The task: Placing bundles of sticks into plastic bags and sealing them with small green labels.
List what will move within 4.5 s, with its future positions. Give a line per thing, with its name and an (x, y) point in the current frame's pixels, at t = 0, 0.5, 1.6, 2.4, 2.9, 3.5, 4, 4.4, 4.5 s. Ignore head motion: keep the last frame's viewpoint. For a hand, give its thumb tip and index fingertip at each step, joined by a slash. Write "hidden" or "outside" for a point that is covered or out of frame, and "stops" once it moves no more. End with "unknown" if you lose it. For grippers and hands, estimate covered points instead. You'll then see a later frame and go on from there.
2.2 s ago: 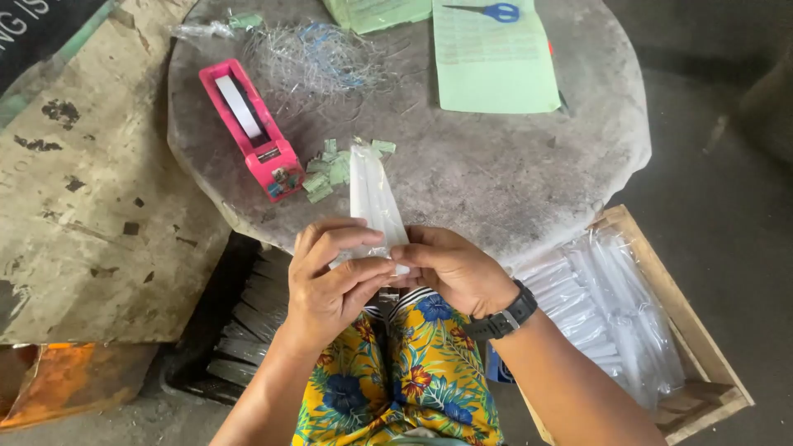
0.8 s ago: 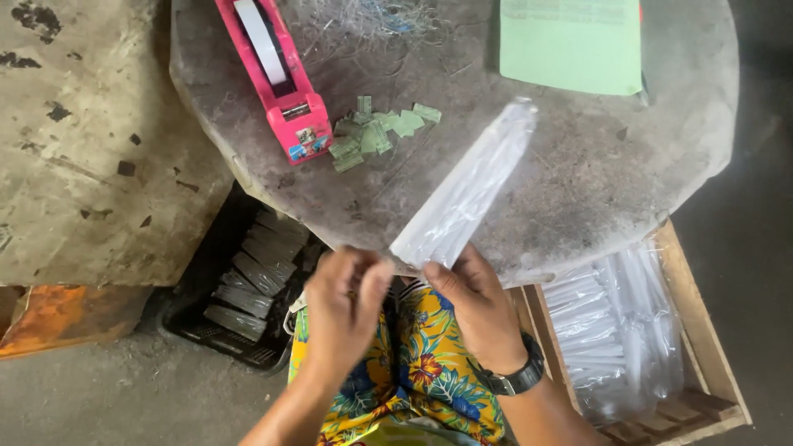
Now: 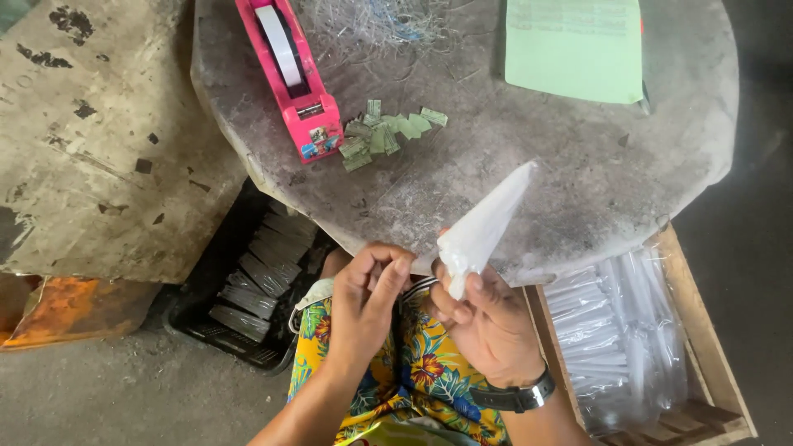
clear bag of white sticks: (486, 227) (515, 252) (320, 307) hidden hidden hidden hidden hidden hidden
clear bag of white sticks: hidden hidden hidden hidden hidden hidden hidden (674, 282) (686, 299)
left hand: (403, 263)/(411, 265) (428, 274)/(445, 273) (312, 336)/(330, 333) (317, 278)/(315, 286) (296, 302)/(303, 293) unknown
right hand: (469, 279)/(443, 236) (425, 290)/(423, 256) (359, 342)/(360, 324) (401, 317)/(403, 309) (484, 431)/(486, 412) (620, 313)/(618, 307) (653, 294)/(651, 297) (702, 290)/(703, 294) (726, 315)/(718, 311)

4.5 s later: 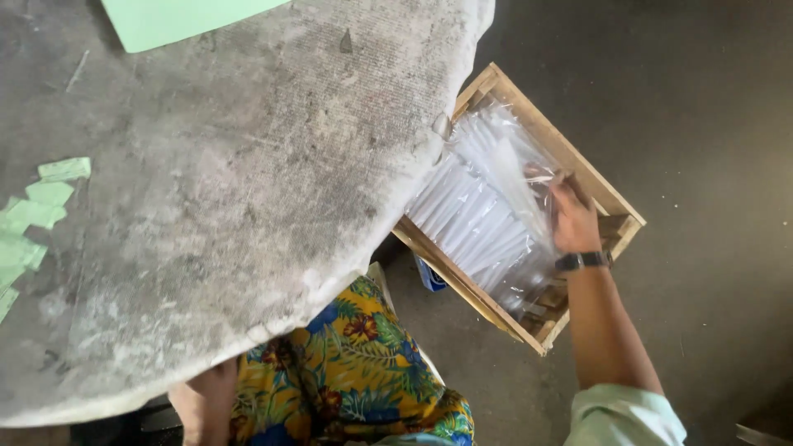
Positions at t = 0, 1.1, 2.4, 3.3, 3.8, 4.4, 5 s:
clear bag of white sticks: (520, 186) outside outside outside outside (231, 320) (218, 352)
left hand: (219, 426)/(210, 410) outside outside outside outside outside outside
right hand: (558, 185)/(552, 181) outside outside/(243, 436) outside/(241, 432) (216, 421)/(185, 409) (238, 292)/(204, 268) (215, 311)/(183, 291)

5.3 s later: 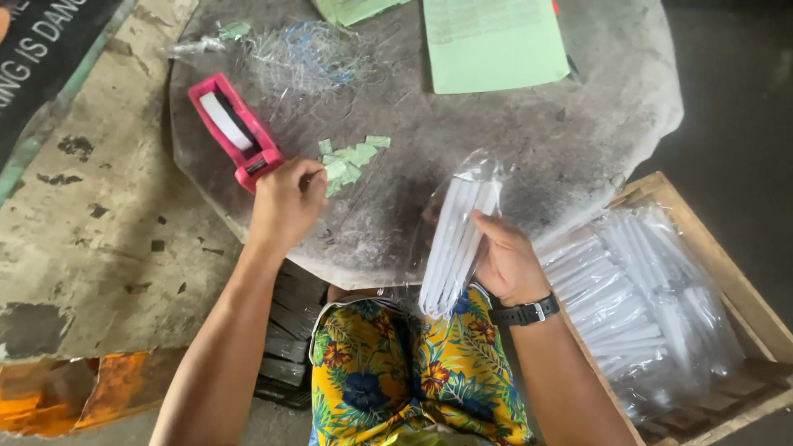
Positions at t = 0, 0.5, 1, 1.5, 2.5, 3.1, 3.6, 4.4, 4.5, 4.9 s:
clear bag of white sticks: (456, 238) (417, 379) (417, 387) (411, 375) (409, 366) stops
small green paper label: (321, 177) (383, 289) (388, 326) (439, 382) (449, 379) (440, 378) (444, 381) (455, 384) (453, 383) (447, 377)
left hand: (326, 179)/(327, 178) (370, 283)/(369, 294) (381, 321)/(375, 328) (426, 386)/(427, 383) (443, 378)/(450, 373) (439, 373)/(434, 366) (441, 378)/(433, 376) (450, 379)/(454, 368) (450, 377)/(450, 365) (437, 379)/(437, 377)
right hand: (477, 221)/(462, 209) (426, 365)/(408, 356) (423, 380)/(402, 361) (422, 380)/(412, 368) (421, 396)/(411, 362) (423, 386)/(413, 371) (424, 381)/(419, 380) (420, 392)/(419, 342) (418, 388)/(411, 351) (415, 398)/(404, 375)

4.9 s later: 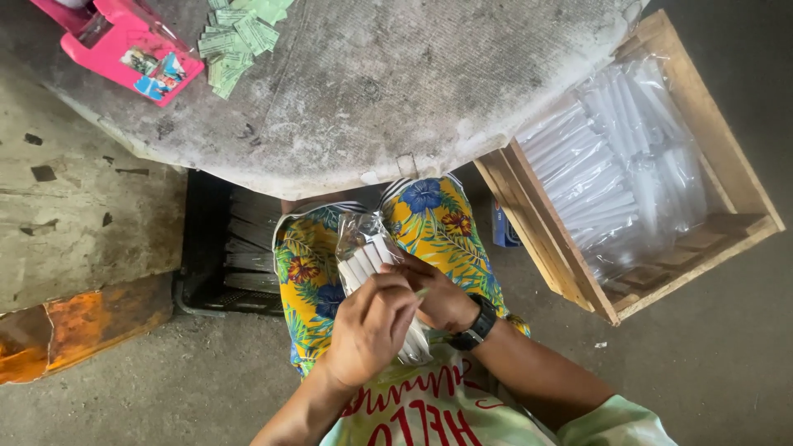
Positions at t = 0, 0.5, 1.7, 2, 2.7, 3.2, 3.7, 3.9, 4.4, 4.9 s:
clear bag of white sticks: (377, 278) (378, 277) (381, 274) (380, 273) (385, 291) (368, 298) (372, 295) (378, 296) (382, 296) (377, 283)
small green paper label: (421, 294) (422, 300) (424, 299) (405, 288) (356, 262) (320, 241) (336, 267) (352, 266) (356, 280) (401, 318)
left hand: (410, 298)/(409, 296) (416, 307)/(413, 304) (415, 296)/(413, 298) (425, 294)/(416, 290) (338, 262)/(342, 250) (313, 246)/(308, 238) (326, 264)/(326, 259) (335, 275)/(334, 275) (343, 266)/(337, 262) (310, 237)/(309, 225)
right hand: (390, 307)/(376, 285) (395, 308)/(383, 279) (404, 293)/(387, 266) (401, 275)/(389, 261) (396, 268)/(386, 265) (388, 284)/(364, 266) (378, 276)/(345, 256) (389, 276)/(360, 252) (396, 275)/(369, 260) (369, 278)/(346, 255)

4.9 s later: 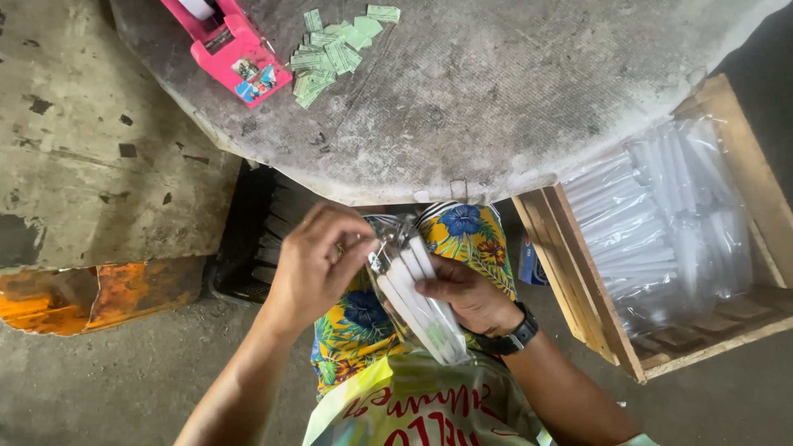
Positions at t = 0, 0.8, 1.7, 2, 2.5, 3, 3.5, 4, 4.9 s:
clear bag of white sticks: (418, 297) (471, 138) (403, 125) (396, 121) (393, 121) (392, 127) (390, 128) (385, 126) (377, 131)
left hand: (371, 244)/(371, 232) (410, 170)/(392, 156) (363, 151)/(367, 163) (353, 156)/(363, 163) (349, 154)/(355, 160) (347, 164)/(351, 169) (343, 177)/(354, 162) (328, 168)/(334, 168) (333, 168)/(335, 164)
right hand: (411, 291)/(392, 266) (504, 126)/(496, 92) (474, 178)/(479, 176) (446, 135)/(483, 62) (464, 141)/(487, 132) (523, 120)/(535, 79) (447, 149)/(473, 82) (423, 159)/(472, 80) (413, 176)/(461, 85)

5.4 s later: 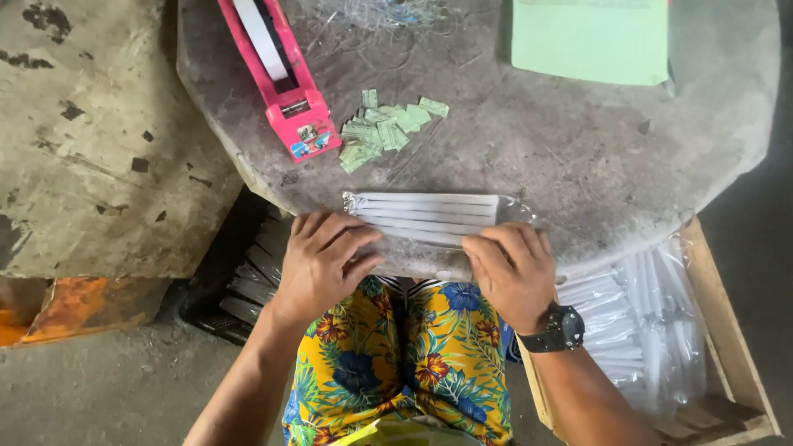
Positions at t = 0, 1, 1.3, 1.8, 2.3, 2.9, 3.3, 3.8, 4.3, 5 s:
clear bag of white sticks: (428, 219) (424, 229) (430, 233) (420, 245) (422, 241) (424, 250) stops
left hand: (382, 250)/(376, 237) (349, 204)/(342, 208) (426, 292)/(407, 231) (265, 98)/(255, 138) (306, 131)/(309, 135) (365, 264)/(365, 268) (360, 261)/(356, 254) (359, 266)/(351, 282) (364, 276)/(328, 277) (362, 278)/(366, 292)
right hand: (466, 246)/(462, 242) (473, 226)/(457, 202) (476, 233)/(457, 203) (475, 245)/(455, 213) (476, 239)/(459, 207) (476, 246)/(452, 211) (473, 245)/(448, 212) (471, 247)/(443, 217) stops

